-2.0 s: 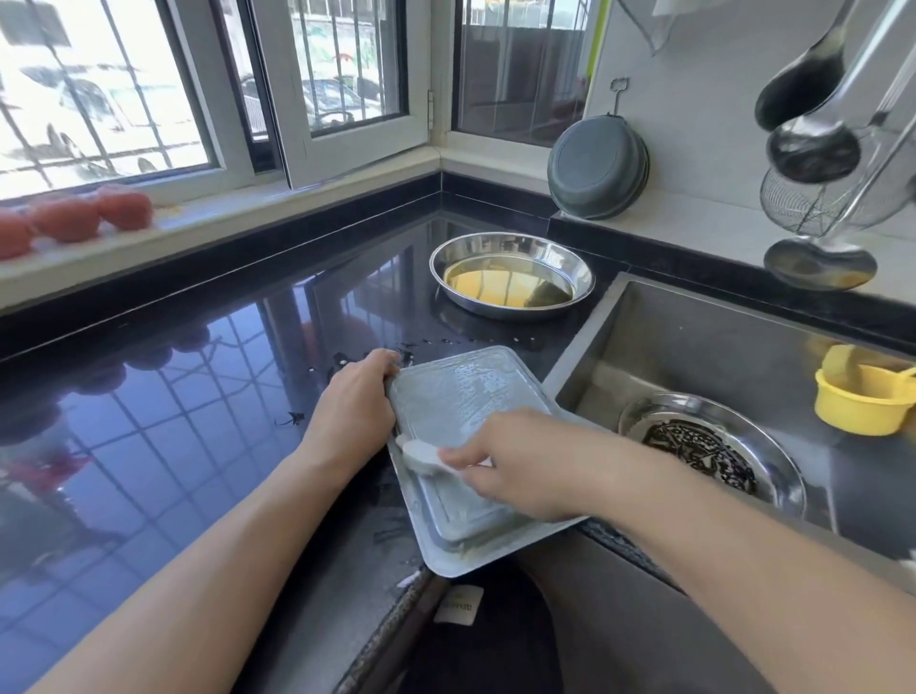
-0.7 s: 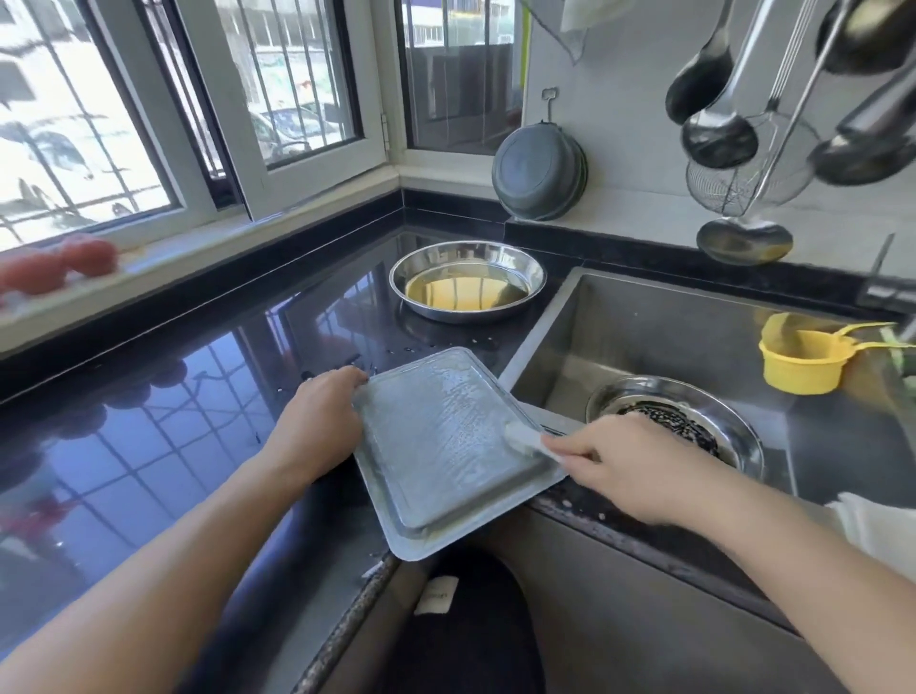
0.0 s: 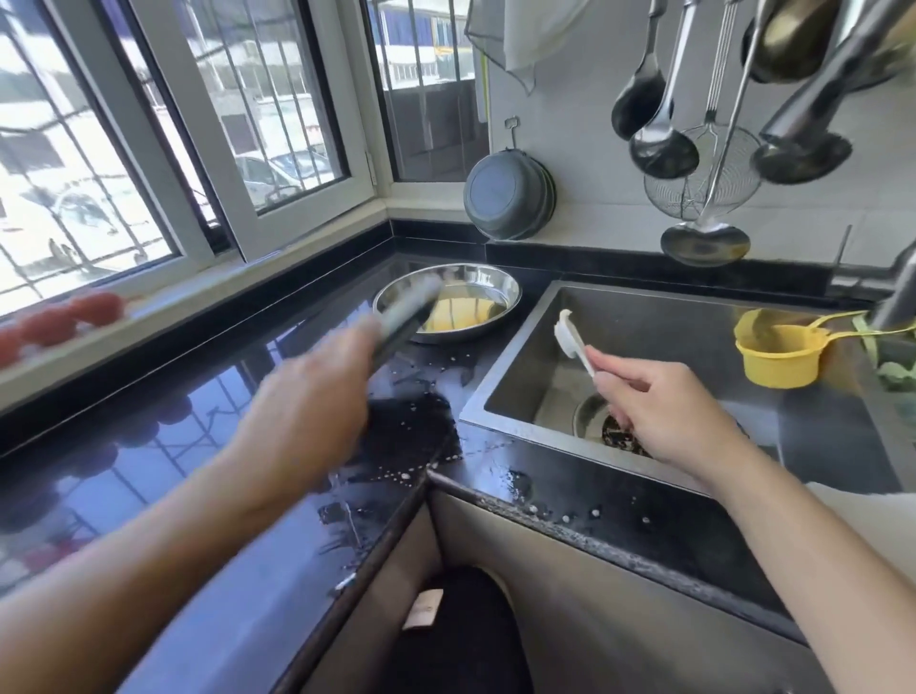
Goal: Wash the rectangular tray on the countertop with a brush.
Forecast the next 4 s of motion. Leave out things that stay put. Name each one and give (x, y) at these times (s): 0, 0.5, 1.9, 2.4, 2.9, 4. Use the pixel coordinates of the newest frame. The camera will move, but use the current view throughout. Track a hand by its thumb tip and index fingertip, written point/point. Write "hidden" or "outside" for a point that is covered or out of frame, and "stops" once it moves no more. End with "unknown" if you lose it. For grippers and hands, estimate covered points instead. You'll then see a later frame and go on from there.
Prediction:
rectangular metal tray: (401, 321) (341, 409) (345, 417) (348, 421) (348, 403) (359, 402)
small white brush: (577, 348) (472, 355) (284, 405) (284, 402) (288, 412) (282, 444)
left hand: (348, 373)/(378, 321) (264, 447)/(270, 434) (287, 424)/(258, 448) (289, 424)/(264, 451) (287, 424)/(257, 450) (252, 426)/(292, 401)
right hand: (600, 369)/(581, 344) (498, 364)/(476, 346) (316, 399)/(286, 402) (313, 398)/(286, 401) (318, 412)/(289, 413) (312, 438)/(280, 437)

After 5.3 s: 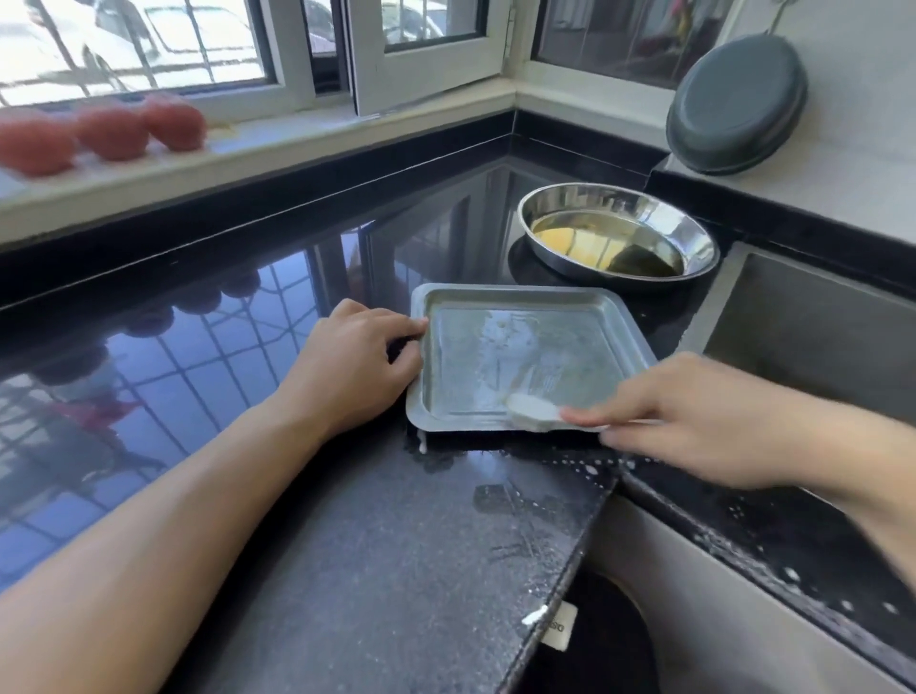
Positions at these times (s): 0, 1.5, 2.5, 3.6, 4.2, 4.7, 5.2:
rectangular metal tray: (527, 359) (530, 351) (530, 362) (536, 373) (535, 373) (534, 369) (542, 382)
small white brush: (548, 414) (441, 396) (486, 300) (516, 289) (493, 305) (471, 299) (481, 336)
left hand: (411, 338)/(426, 324) (407, 328)/(403, 355) (428, 358)/(409, 362) (425, 350)/(409, 364) stops
right hand: (592, 428)/(544, 412) (460, 426)/(466, 440) (535, 304)/(486, 295) (559, 294)/(531, 286) (544, 310)/(490, 290) (518, 302)/(462, 293) (522, 329)/(486, 330)

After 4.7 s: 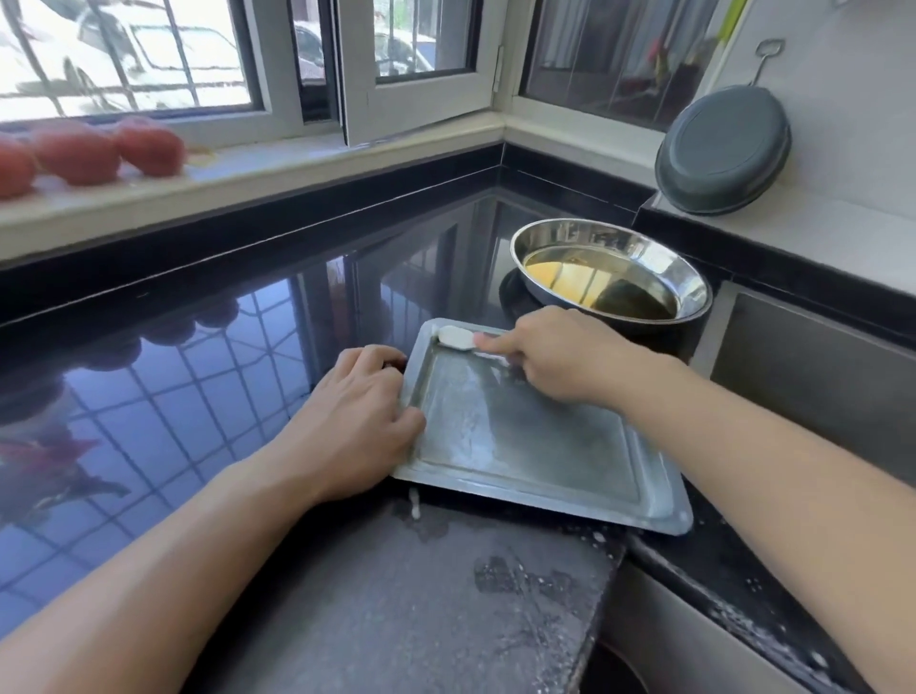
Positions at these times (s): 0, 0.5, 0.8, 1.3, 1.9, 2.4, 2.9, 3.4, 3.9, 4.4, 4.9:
rectangular metal tray: (535, 419) (543, 434) (543, 434) (542, 446) (532, 453) (539, 419) (544, 426) stops
small white brush: (467, 341) (478, 381) (472, 360) (469, 389) (465, 416) (504, 471) (540, 484) (586, 498) (585, 494) (523, 413) (489, 471)
left hand: (413, 397)/(397, 416) (415, 395)/(399, 413) (415, 397)/(399, 417) (416, 393)/(403, 413) (408, 379)/(407, 411) (408, 378)/(402, 415) (409, 379)/(401, 418) (428, 390)/(402, 424) stops
right hand: (517, 345)/(457, 333) (521, 375)/(483, 374) (516, 361)/(470, 356) (512, 382)/(468, 381) (506, 413)/(454, 405) (551, 459)/(492, 455) (586, 481)/(527, 481) (640, 496)/(574, 493) (628, 505)/(572, 492) (566, 413)/(518, 403) (545, 468)/(489, 461)

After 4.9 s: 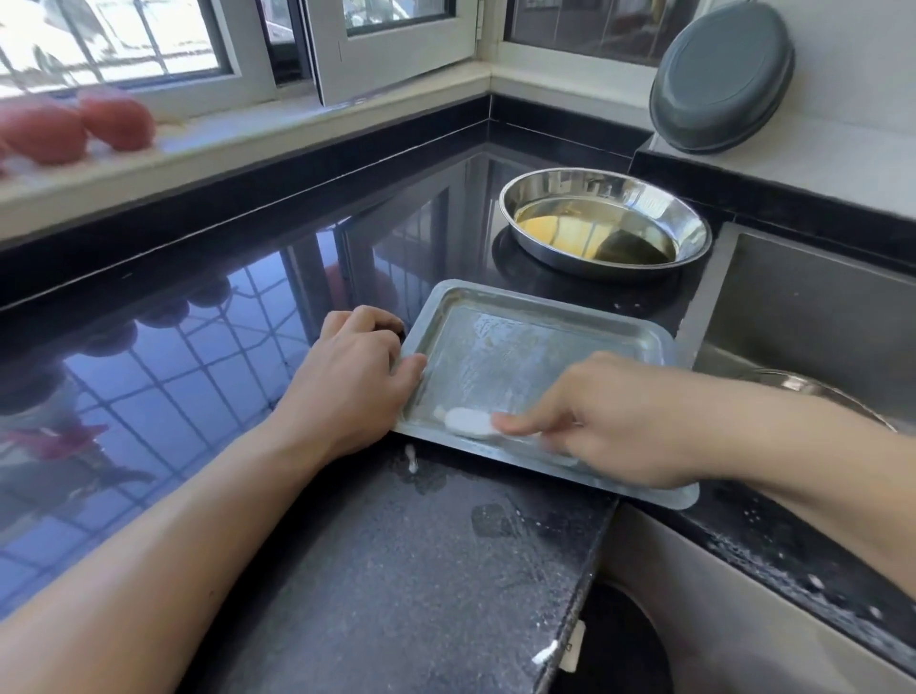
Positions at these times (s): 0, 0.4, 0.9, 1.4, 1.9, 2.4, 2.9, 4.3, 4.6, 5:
small white brush: (482, 424) (494, 330) (462, 323) (526, 336) (630, 332) (519, 307) (569, 330) (582, 353) (589, 367) (602, 379)
right hand: (539, 417)/(482, 414) (546, 323)/(496, 320) (504, 329)/(457, 320) (568, 333)/(526, 327) (676, 327)/(627, 317) (577, 314)/(520, 299) (606, 325)/(565, 314) (632, 354)/(573, 341) (634, 369)/(578, 357) (642, 390)/(590, 375)

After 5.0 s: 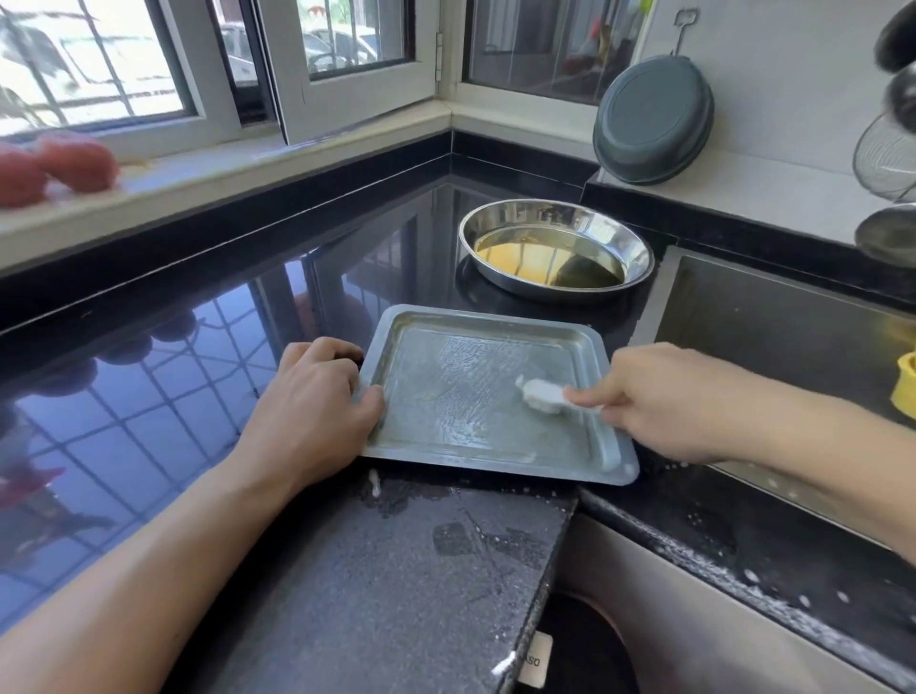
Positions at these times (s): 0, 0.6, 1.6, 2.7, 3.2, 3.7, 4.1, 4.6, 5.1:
rectangular metal tray: (491, 391) (482, 388) (490, 466) (493, 463) (497, 463) (495, 466) (499, 462) (505, 467) (509, 469)
small white brush: (555, 396) (560, 395) (530, 358) (527, 358) (535, 357) (414, 361) (415, 375) (421, 361) (449, 423)
left hand: (376, 382)/(360, 414) (367, 387)/(361, 351) (481, 546)/(502, 453) (478, 554)/(511, 454) (471, 552)/(512, 460) (465, 544)/(513, 460) (457, 537)/(516, 464) (450, 530)/(526, 467) (449, 530)/(523, 465)
right hand: (591, 405)/(544, 393) (602, 391)/(554, 383) (584, 376)/(568, 379) (562, 388)/(551, 384) (591, 357)/(556, 357) (448, 350)/(418, 348) (448, 366)/(425, 361) (460, 357)/(433, 354) (486, 418)/(455, 412)

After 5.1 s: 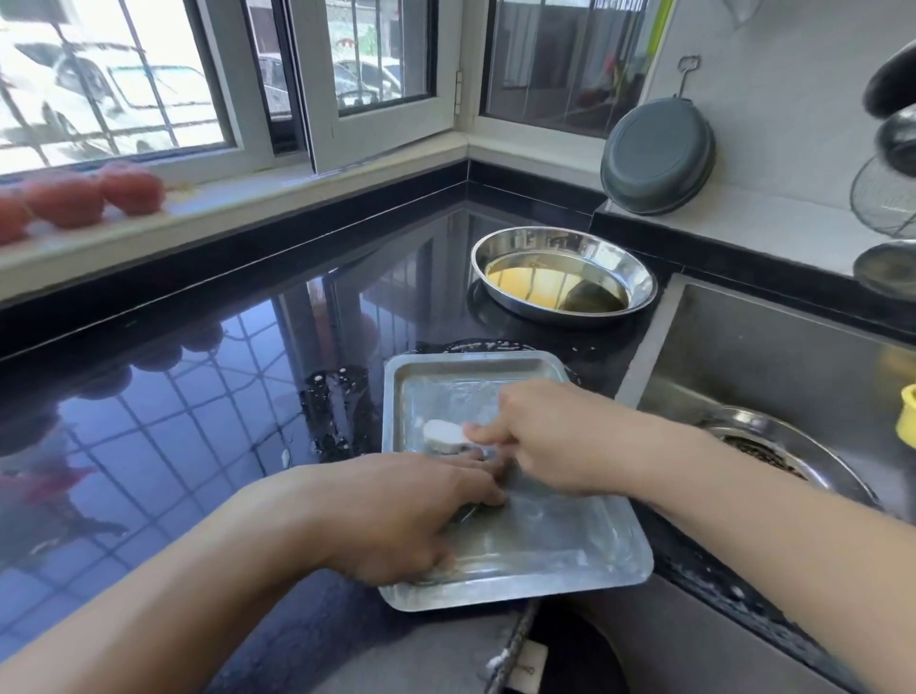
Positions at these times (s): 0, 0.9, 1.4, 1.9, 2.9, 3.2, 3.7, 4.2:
rectangular metal tray: (508, 479) (505, 470) (502, 475) (503, 468) (482, 480) (433, 464) (437, 472) (443, 469)
small white brush: (455, 435) (523, 353) (431, 353) (432, 357) (426, 357) (476, 341) (371, 387) (358, 380)
left hand: (451, 533)/(522, 477) (448, 525)/(527, 480) (451, 529)/(531, 487) (449, 524)/(528, 483) (388, 497)/(480, 510) (373, 492)/(388, 490) (375, 527)/(413, 463) (376, 547)/(413, 465)
right hand: (489, 431)/(461, 425) (561, 376)/(554, 377) (461, 371)/(453, 362) (465, 363)/(447, 367) (461, 358)/(430, 357) (516, 365)/(488, 347) (418, 404)/(390, 389) (398, 395)/(374, 388)

